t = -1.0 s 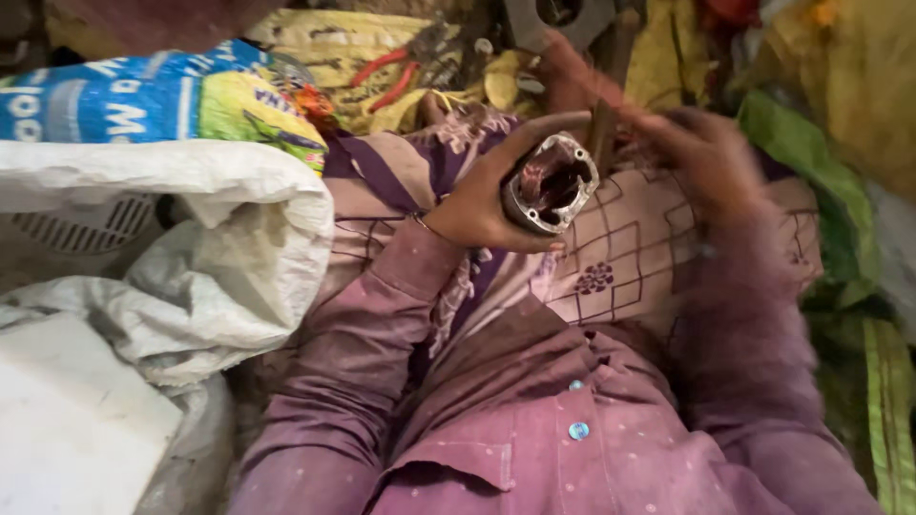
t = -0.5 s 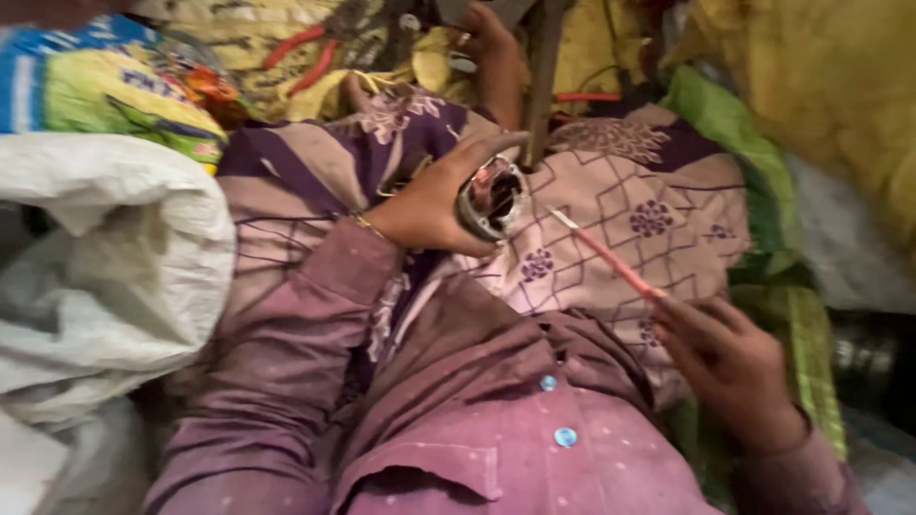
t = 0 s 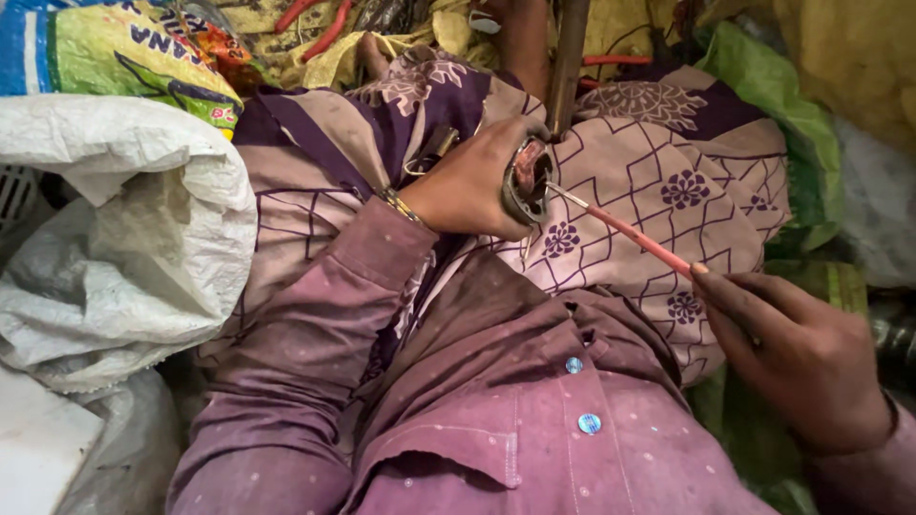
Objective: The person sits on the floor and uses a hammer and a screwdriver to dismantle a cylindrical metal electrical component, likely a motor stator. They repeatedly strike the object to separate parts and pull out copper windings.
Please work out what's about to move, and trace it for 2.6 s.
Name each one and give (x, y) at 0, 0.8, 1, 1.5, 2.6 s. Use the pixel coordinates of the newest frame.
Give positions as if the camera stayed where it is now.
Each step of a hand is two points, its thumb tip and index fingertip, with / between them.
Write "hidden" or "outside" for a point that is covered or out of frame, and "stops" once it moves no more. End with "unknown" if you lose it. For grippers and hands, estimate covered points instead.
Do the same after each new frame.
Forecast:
cylindrical metal motor stator: (527, 179) (537, 177) (537, 184) (527, 161) (538, 199)
red screwdriver: (658, 252) (641, 236) (648, 215) (628, 220) (643, 174)
left hand: (534, 227)/(538, 126) (538, 225)/(539, 116) (536, 229)/(553, 144) (536, 215)/(533, 122) (521, 245)/(557, 153)
right hand: (708, 306)/(705, 270) (714, 307)/(677, 249) (693, 252)/(678, 219) (676, 282)/(656, 227) (720, 210)/(678, 170)

